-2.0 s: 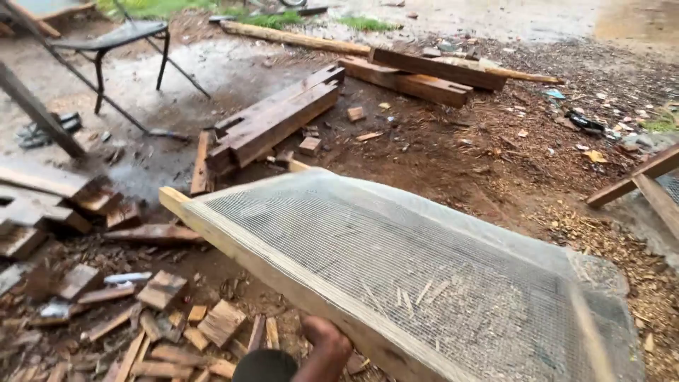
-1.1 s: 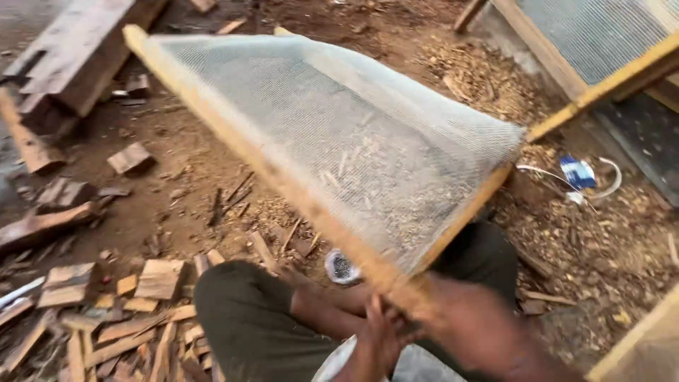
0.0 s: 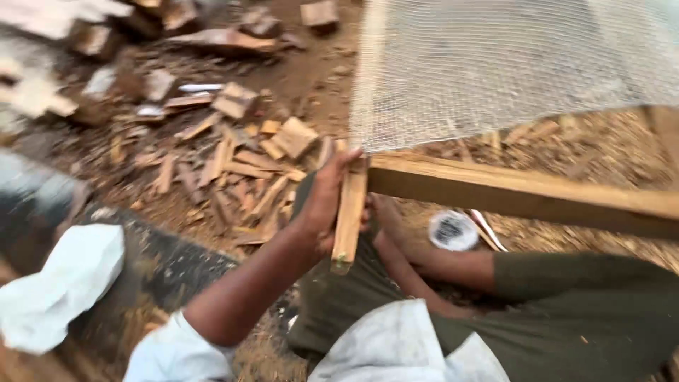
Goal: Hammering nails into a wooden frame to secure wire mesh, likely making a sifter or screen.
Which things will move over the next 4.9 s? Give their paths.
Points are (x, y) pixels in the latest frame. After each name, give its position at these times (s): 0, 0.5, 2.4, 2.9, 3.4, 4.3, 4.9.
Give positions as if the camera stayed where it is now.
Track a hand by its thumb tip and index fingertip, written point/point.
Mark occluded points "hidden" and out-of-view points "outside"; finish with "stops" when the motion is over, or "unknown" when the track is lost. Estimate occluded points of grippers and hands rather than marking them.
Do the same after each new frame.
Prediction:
wooden frame with wire mesh: (509, 74) (544, 103) (436, 52) (444, 50) (479, 94) (475, 101) (478, 106)
left hand: (356, 152)/(369, 181) (333, 106)/(340, 120) unknown
right hand: (630, 249)/(603, 264) outside/(609, 375) outside outside outside outside (546, 204)/(582, 166)

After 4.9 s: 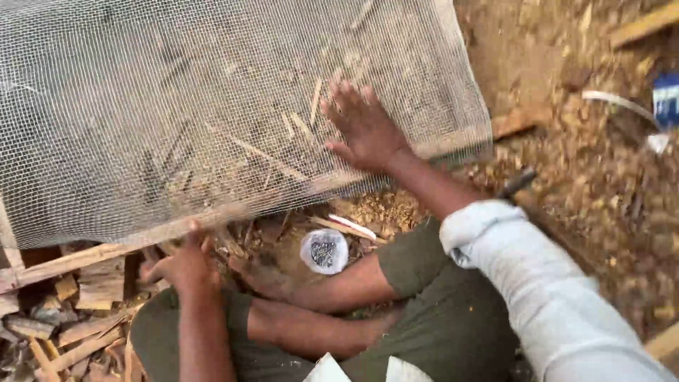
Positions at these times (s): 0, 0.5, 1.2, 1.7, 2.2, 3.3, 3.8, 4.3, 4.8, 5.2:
wooden frame with wire mesh: (233, 101) (276, 71) stops
left hand: (199, 227)/(157, 248) (370, 138)/(359, 108) (388, 134)/(388, 101) (397, 157)/(386, 100) (384, 129)/(384, 107) (398, 102)/(407, 87) (409, 106)/(403, 101) (407, 99)/(407, 96) (411, 93)/(410, 87) (408, 94)/(402, 91)
right hand: (329, 145)/(326, 100) (372, 180)/(367, 144) (335, 243)/(334, 237) (373, 206)/(365, 204) (414, 94)/(413, 89) (417, 109)/(420, 107) (415, 100)/(414, 98) (426, 104)/(425, 91) (432, 123)/(429, 102) (429, 129)/(423, 104)

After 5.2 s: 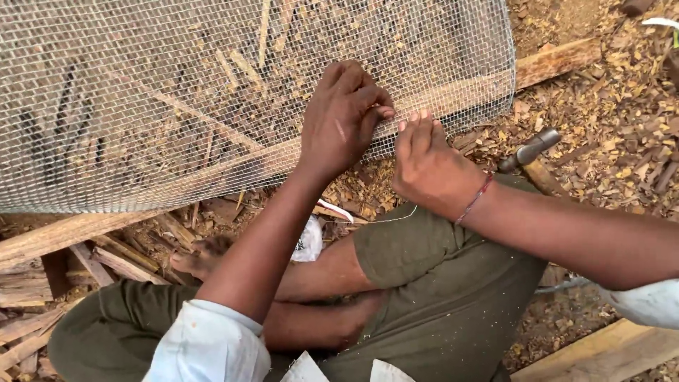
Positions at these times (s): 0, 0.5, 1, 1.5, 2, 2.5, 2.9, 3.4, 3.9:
hammer with wooden handle: (547, 183) (547, 183) (547, 183) (571, 177) (454, 126) (484, 116) (482, 111) (478, 122) (457, 130)
left hand: (389, 109)/(382, 105) (394, 111)/(384, 107) (391, 104)/(380, 106) (374, 113)/(378, 96) (375, 114)/(385, 99) (377, 115)/(381, 115) (376, 116)/(381, 101) (375, 11)/outside (360, 0)/outside
right hand: (416, 154)/(410, 120) (413, 156)/(415, 126) (533, 147)/(550, 137) (558, 172)/(563, 165) (448, 124)/(438, 69) (466, 127)/(459, 65) (470, 121)/(461, 66) (467, 126)/(464, 75) (444, 132)/(446, 81)

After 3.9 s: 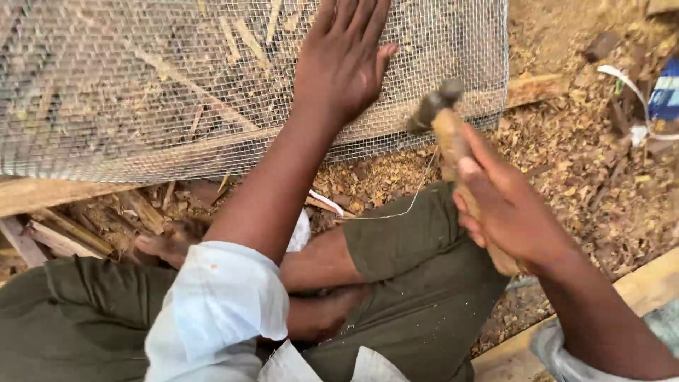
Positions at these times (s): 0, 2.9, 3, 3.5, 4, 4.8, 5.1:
hammer with wooden handle: (465, 170) (433, 185) (453, 208) (438, 187) (445, 205) (447, 180) (445, 169)
left hand: (393, 42)/outside (407, 69)/(390, 56) (403, 74)/(389, 28) (305, 254)/(304, 246) (303, 250)/(304, 244) (351, 75)/(361, 36) (360, 101)/(358, 97)
right hand: (466, 172)/(463, 127) (435, 177)/(456, 149) (460, 203)/(485, 176) (439, 182)/(454, 145) (445, 197)/(458, 160) (463, 169)/(446, 151) (456, 159)/(443, 147)

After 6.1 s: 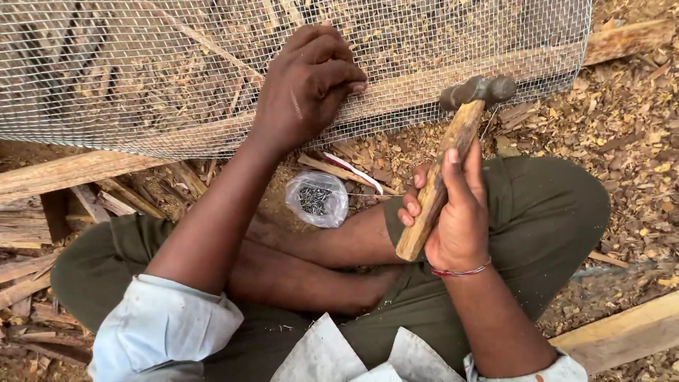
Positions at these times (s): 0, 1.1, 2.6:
hammer with wooden handle: (446, 164) (443, 159) (413, 120)
left hand: (362, 83)/(358, 77) (359, 87)/(362, 77) (345, 99)/(347, 88)
right hand: (456, 154)/(457, 127) (449, 152)/(462, 115) (422, 149)/(428, 70)

